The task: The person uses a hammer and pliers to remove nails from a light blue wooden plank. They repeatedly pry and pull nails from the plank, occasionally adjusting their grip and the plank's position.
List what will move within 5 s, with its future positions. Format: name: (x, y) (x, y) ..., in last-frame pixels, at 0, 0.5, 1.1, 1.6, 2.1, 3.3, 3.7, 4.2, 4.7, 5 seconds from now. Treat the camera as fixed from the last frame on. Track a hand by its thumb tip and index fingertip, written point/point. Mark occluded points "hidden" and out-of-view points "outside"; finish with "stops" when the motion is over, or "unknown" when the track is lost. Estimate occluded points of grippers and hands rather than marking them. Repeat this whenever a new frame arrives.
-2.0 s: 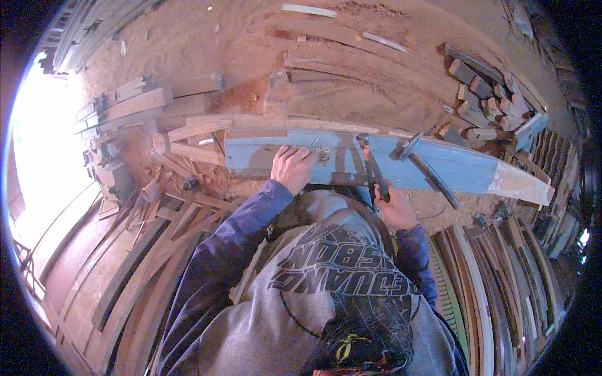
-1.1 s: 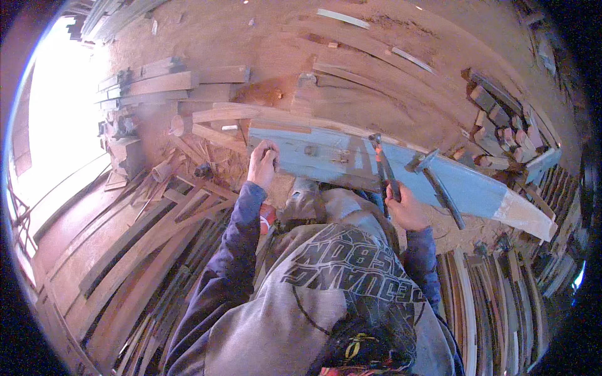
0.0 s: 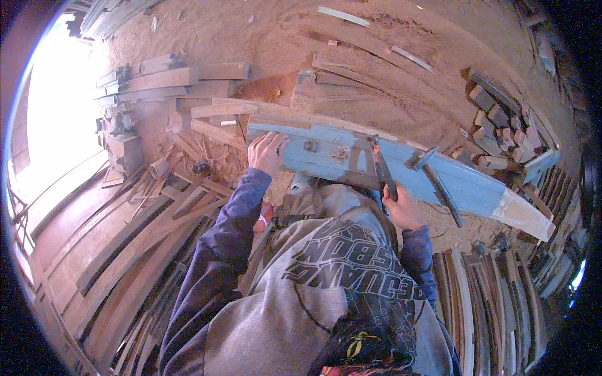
black pliers with orange bands: (380, 164) (382, 166) (383, 148) (358, 144) (305, 149) (333, 145) (314, 192) (279, 217) (253, 145) (255, 138)
hammer with dark handle: (437, 182) (437, 182) (437, 182) (437, 182) (437, 182) (437, 182) (437, 182) (437, 182) (430, 167) (412, 177)
handful of small dark metal hardware: hidden hidden (248, 170) (240, 211) (257, 218) hidden hidden hidden hidden hidden
left hand: (286, 143)/(283, 138) (286, 142)/(282, 137) (239, 150)/(245, 149) (227, 198)/(230, 194) (248, 218)/(252, 215) (324, 224)/(326, 219) (330, 212)/(333, 205) (287, 205)/(291, 190) (268, 148)/(251, 142) (270, 141)/(242, 129)
right hand: (383, 193)/(387, 191) (385, 194)/(387, 190) (396, 181)/(401, 177) (387, 163)/(392, 160) (364, 149)/(362, 143) (363, 139)/(365, 132) (349, 192)/(349, 185) (299, 237)/(302, 222) (441, 176)/(455, 167) (432, 199)/(438, 188)

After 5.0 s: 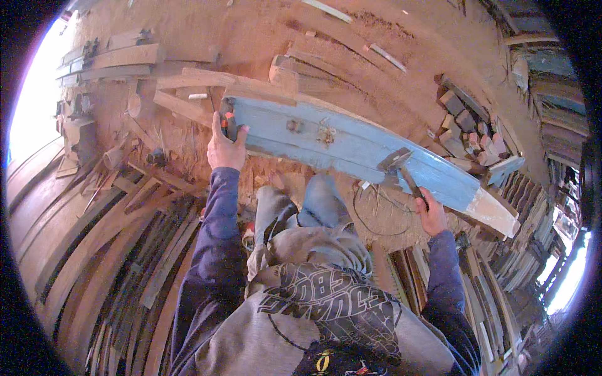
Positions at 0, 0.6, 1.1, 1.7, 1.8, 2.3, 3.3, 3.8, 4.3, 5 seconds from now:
black pliers with orange bands: (229, 123) (223, 126) (234, 127) (190, 116) (185, 111) (184, 85) (173, 107) stops
hammer with dark handle: (406, 176) (371, 156) (359, 159) (333, 159) (328, 158) (334, 171) (300, 199) (312, 183) (336, 239) (286, 200)
thin metal nail punch: (213, 101) (213, 101) (213, 101) hidden hidden hidden (230, 87) stops
left hand: (246, 129)/(214, 113) (238, 133)/(208, 117) (252, 136)/(219, 119) (203, 123)/(187, 120) (201, 115)/(184, 111) (214, 92)/(202, 86) (237, 95)/(234, 98) stops
right hand: (416, 199)/(420, 188) (389, 177)/(388, 167) (383, 179)/(384, 168) (354, 184)/(363, 164) (351, 181)/(360, 162) (343, 184)/(355, 171) (331, 185)/(340, 183) (324, 184)/(339, 180) (327, 197)/(339, 194) (317, 192)/(334, 190)

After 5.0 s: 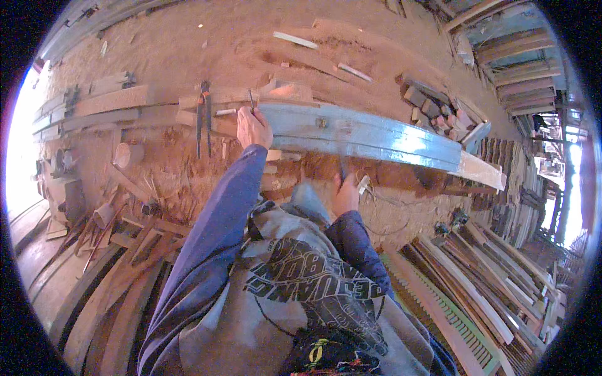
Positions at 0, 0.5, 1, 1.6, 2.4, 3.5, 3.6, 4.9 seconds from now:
hammer with dark handle: (344, 158) (329, 144) (347, 131) (330, 151) (367, 174) (400, 157) (409, 161) (383, 145)
thin metal nail punch: (252, 100) (252, 100) (258, 101) (265, 99) (302, 107) (341, 117) (341, 118) (352, 116)
left hand: (257, 109)/(252, 112) (260, 108)/(255, 112) (266, 110)/(261, 113) (271, 109)/(266, 113) (303, 108)/(299, 102) (339, 125)/(339, 123) (339, 125)/(340, 123) (341, 120)/(342, 120)
right hand: (344, 174)/(354, 172) (326, 165)/(338, 165) (332, 166)/(340, 167) (330, 174)/(341, 177) (358, 195)/(359, 195) (383, 189)/(383, 181) (384, 187)/(385, 179) (384, 174)/(386, 176)

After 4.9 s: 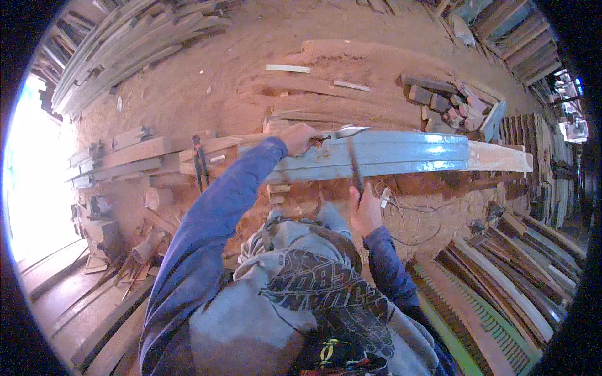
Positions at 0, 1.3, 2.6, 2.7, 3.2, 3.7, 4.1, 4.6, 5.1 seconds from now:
hammer with dark handle: (355, 160) (416, 133) (407, 131) (407, 129) (389, 161) (381, 171) (375, 154) (405, 166) (365, 161)
thin metal nail punch: (320, 138) (342, 129) (336, 142) (325, 142) (304, 143) (313, 137) (315, 140) (318, 142) (321, 143)
left hand: (314, 144)/(317, 143) (340, 122)/(343, 124) (333, 146)/(332, 138) (319, 146)/(320, 140) (310, 139)/(308, 141) (317, 142)/(315, 141) (320, 146)/(319, 142) (318, 147)/(322, 145) (323, 151)/(325, 148)
right hand: (359, 189)/(366, 190) (399, 151)/(408, 151) (391, 153)/(403, 150) (391, 152)/(404, 151) (374, 177)/(387, 167) (365, 196)/(375, 183) (366, 192)/(364, 189) (372, 190)/(373, 190) (370, 187)/(375, 187)

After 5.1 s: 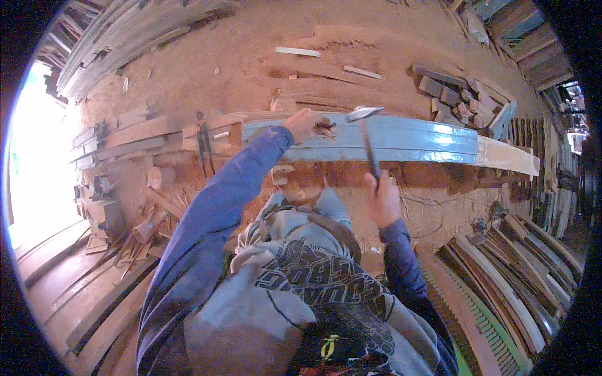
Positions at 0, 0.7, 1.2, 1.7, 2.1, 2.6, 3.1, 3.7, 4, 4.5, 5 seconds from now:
hammer with dark handle: (370, 147) (384, 151) (425, 119) (418, 128) (416, 132) (413, 127) (410, 116) (411, 116) (379, 94) (308, 67) (345, 30)
thin metal nail punch: (325, 126) (330, 128) (358, 120) hidden hidden hidden hidden (278, 118) (283, 118) (298, 121) (302, 124)
left hand: (327, 135)/(330, 131) (334, 136)/(332, 130) (354, 110)/(361, 122) (362, 130)/(354, 123) (369, 143)/(357, 124) (370, 137)/(355, 111) (319, 141)/(319, 132) (281, 118)/(280, 117) (288, 120)/(288, 119) (302, 123)/(298, 120) (307, 129)/(303, 123)
right hand: (373, 174)/(379, 175) (376, 173)/(381, 176) (409, 137)/(418, 137) (399, 144)/(419, 131) (395, 148)/(415, 136) (394, 142)/(408, 141) (392, 137)/(410, 128) (404, 136)/(408, 129) (386, 125)/(384, 123) (336, 108)/(331, 89) (342, 109)/(340, 84)

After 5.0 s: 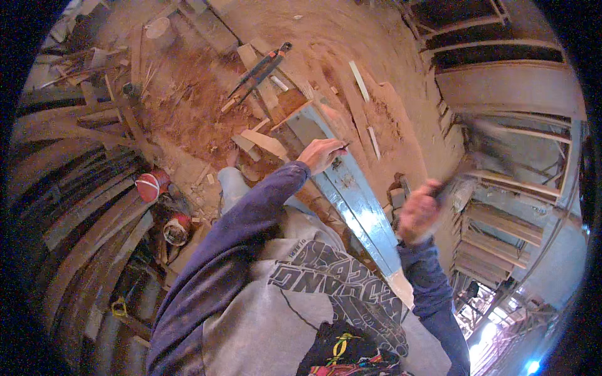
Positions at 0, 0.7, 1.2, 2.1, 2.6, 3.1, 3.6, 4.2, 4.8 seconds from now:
hammer with dark handle: (461, 169) (503, 173) (380, 154) (413, 144) (377, 194) (372, 198) (370, 207) (375, 196) (378, 190)
thin metal nail punch: (342, 148) (342, 145) (341, 144) (341, 142) hidden hidden hidden (302, 121) (330, 131)
left hand: (341, 154)/(344, 147) (343, 152)/(344, 146) (344, 151)/(342, 145) (344, 148)/(341, 144) (372, 131)/(359, 120) (335, 125)/(335, 102) (331, 134)/(335, 105) (311, 124)/(300, 114) (335, 140)/(331, 138)
right hand: (410, 192)/(417, 175) (442, 182)/(440, 171) (395, 179)/(401, 168) (402, 177)/(403, 178) (355, 205)/(368, 206) (347, 204)/(371, 203) (348, 211)/(361, 214) (352, 201)/(361, 207) (353, 196)/(370, 197)

